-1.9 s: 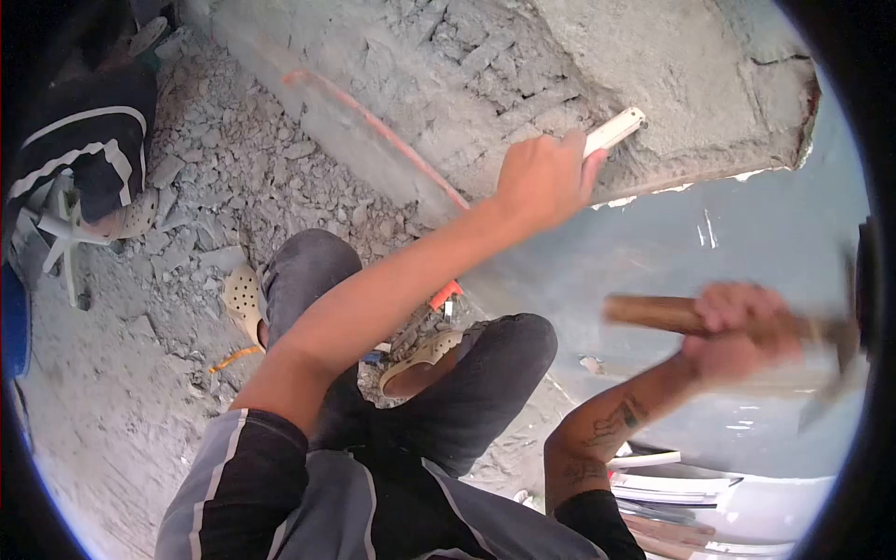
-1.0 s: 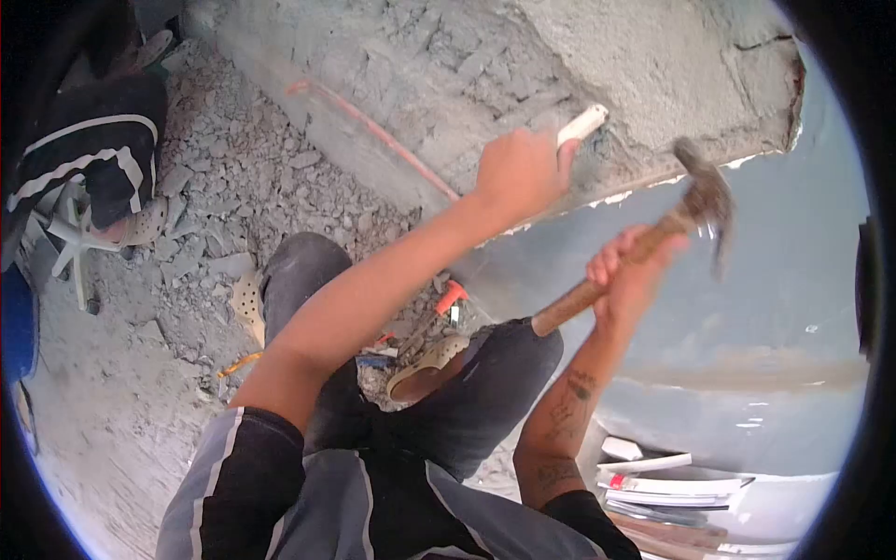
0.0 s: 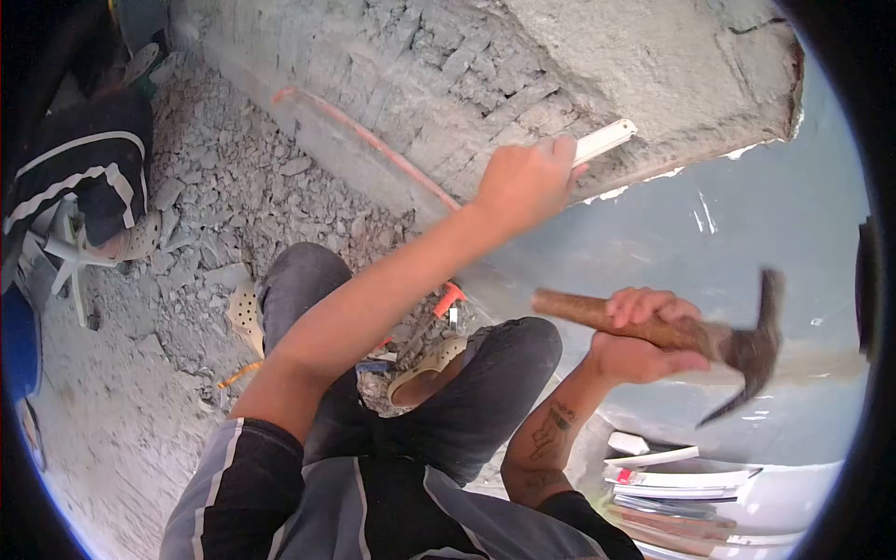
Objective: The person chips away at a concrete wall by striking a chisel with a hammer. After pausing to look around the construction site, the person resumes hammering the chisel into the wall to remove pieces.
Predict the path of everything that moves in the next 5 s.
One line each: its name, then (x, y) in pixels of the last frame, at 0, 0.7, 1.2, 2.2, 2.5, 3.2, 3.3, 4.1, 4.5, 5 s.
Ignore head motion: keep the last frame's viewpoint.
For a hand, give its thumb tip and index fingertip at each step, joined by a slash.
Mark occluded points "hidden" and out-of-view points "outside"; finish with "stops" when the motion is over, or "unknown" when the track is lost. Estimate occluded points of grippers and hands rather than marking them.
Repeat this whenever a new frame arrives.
wooden-handled claw hammer: (682, 335) (607, 222) (651, 287) (675, 282) (625, 228) (648, 207) (632, 195) (733, 275) (749, 288) (588, 246)
white-handled chisel: (588, 147) (580, 148) (596, 161) (578, 137) (576, 140) (569, 121) (565, 123) (563, 122) (564, 120) (537, 146)
left hand: (580, 167)/(558, 156) (578, 169)/(553, 160) (589, 181)/(567, 168) (570, 155)/(547, 142) (572, 158)/(549, 146) (572, 137)/(545, 137) (570, 140)/(543, 141) (568, 134)/(539, 142) (566, 132)/(540, 139) (542, 154)/(518, 142)
right hand: (707, 376)/(670, 307) (635, 206)/(587, 218) (682, 302)/(624, 269) (695, 271)/(642, 241) (647, 209)/(593, 213) (660, 189)/(620, 196) (643, 172)/(617, 197) (750, 311)/(709, 235) (779, 328)/(737, 261) (610, 243)/(563, 243)

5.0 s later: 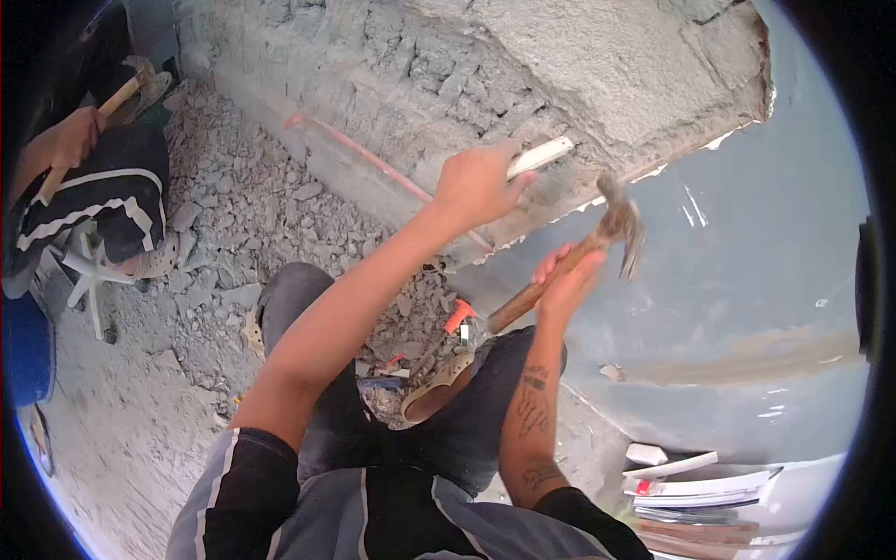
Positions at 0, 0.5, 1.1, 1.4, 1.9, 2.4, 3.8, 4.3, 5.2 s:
wooden-handled claw hammer: (581, 253) (577, 284) (639, 236) (603, 223) (646, 294) (645, 235) (621, 259) (565, 196) (555, 257)
white-handled chisel: (526, 162) (573, 163) (568, 158) (556, 155) (592, 177) (588, 166) (532, 125) (529, 130) (548, 135)
left hand: (531, 169)/(509, 160) (570, 183)/(549, 169) (564, 178)/(544, 168) (562, 181)/(541, 175) (587, 191)/(566, 179) (587, 178)/(564, 177) (527, 141)/(503, 127) (532, 143)/(505, 133) (540, 153)/(524, 130)
right hand: (602, 250)/(558, 253) (608, 295)/(564, 274) (643, 225)/(606, 254) (626, 213)/(598, 240) (671, 316)/(618, 288) (678, 228)/(623, 242) (640, 255)/(582, 216) (610, 204)/(555, 201) (584, 262)/(532, 256)

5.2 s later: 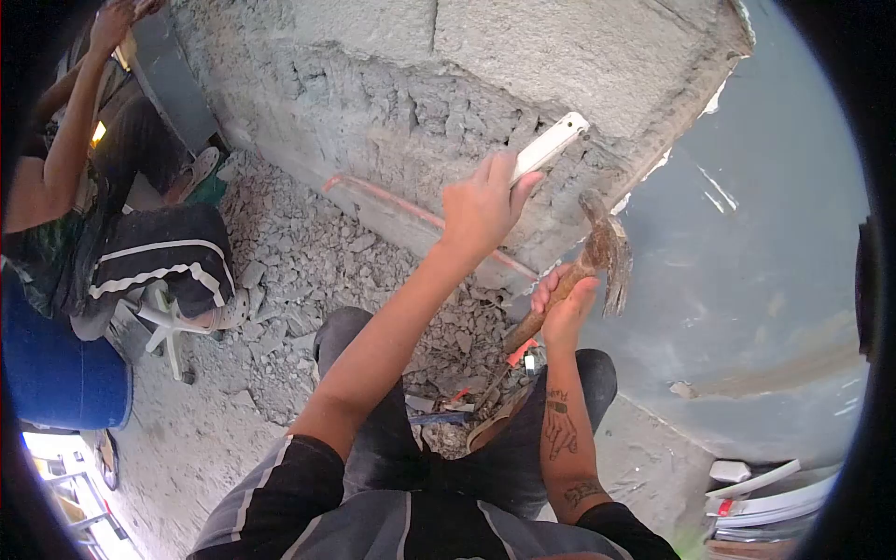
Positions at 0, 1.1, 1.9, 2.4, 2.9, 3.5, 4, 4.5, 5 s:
wooden-handled claw hammer: (574, 277) (599, 195) (610, 225) (571, 203) (614, 276) (645, 316) (620, 237) (569, 194) (574, 193)
white-handled chisel: (536, 154) (520, 134) (518, 136) (514, 141) (510, 155) (508, 135) stops
left hand: (533, 174)/(512, 155) (532, 158)/(508, 165) (526, 148)/(504, 159) (523, 156)/(501, 164) (517, 171)/(493, 172) (515, 149)/(495, 151) (513, 145)/(495, 149) (511, 148)/(493, 154) (512, 152)/(491, 160)
right hand: (601, 277)/(554, 280) (600, 178)/(583, 209) (634, 214)/(583, 207) (588, 179)/(565, 222) (600, 258)/(586, 251) (607, 306)/(615, 250) (621, 225)/(591, 207) (596, 199)/(574, 212) (566, 186)/(547, 206)

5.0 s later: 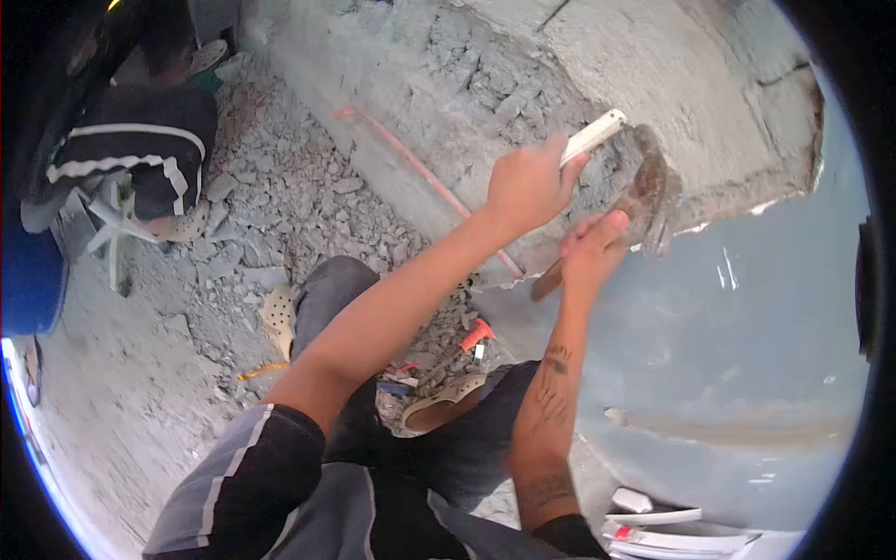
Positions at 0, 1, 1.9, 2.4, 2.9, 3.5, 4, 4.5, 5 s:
wooden-handled claw hammer: (616, 218) (626, 238) (627, 283) (591, 265) (606, 279) (676, 219) (691, 226) (670, 239) (728, 308)
white-handled chisel: (581, 141) (587, 138) (587, 195) (589, 193) (587, 133) (577, 120) (569, 120) (587, 144) (571, 123)
left hand: (583, 161)/(556, 158) (585, 154)/(557, 155) (590, 216)/(573, 204) (584, 207)/(578, 184) (584, 152)/(566, 140) (578, 137)/(554, 139) (572, 133)/(552, 138) (589, 157)/(557, 166) (574, 135)/(546, 141)
right hand: (615, 211)/(583, 219) (643, 237)/(595, 251) (642, 303)/(591, 277) (610, 270)/(563, 270) (613, 297)/(579, 262) (703, 221)/(653, 229) (702, 213)/(645, 221) (697, 228)/(643, 228) (754, 365)/(708, 268)

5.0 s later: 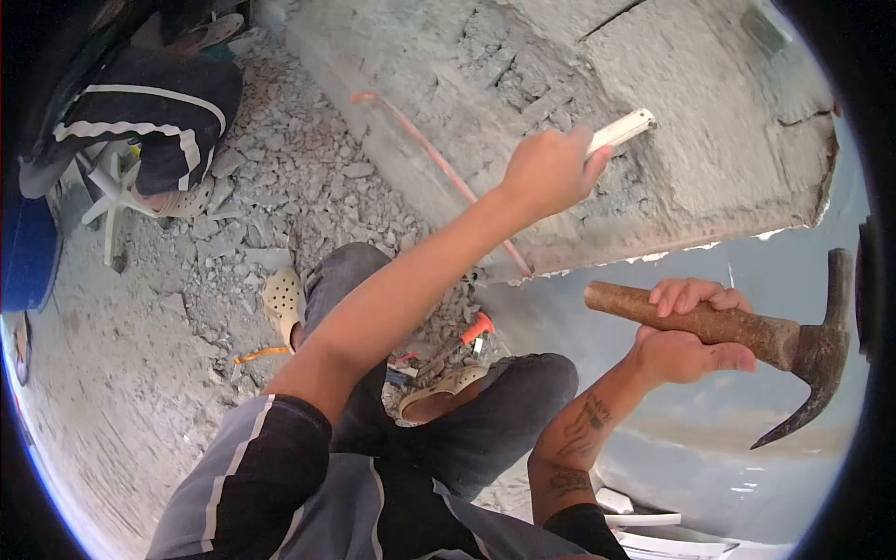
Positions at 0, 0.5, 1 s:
wooden-handled claw hammer: (735, 329) (680, 250) (635, 231)
white-handled chisel: (606, 139) (603, 136) (583, 133)
left hand: (608, 151)/(579, 152) (605, 148)/(574, 149) (586, 144)/(557, 146)
right hand: (754, 381)/(720, 291) (713, 242)/(661, 238) (649, 222)/(604, 235)

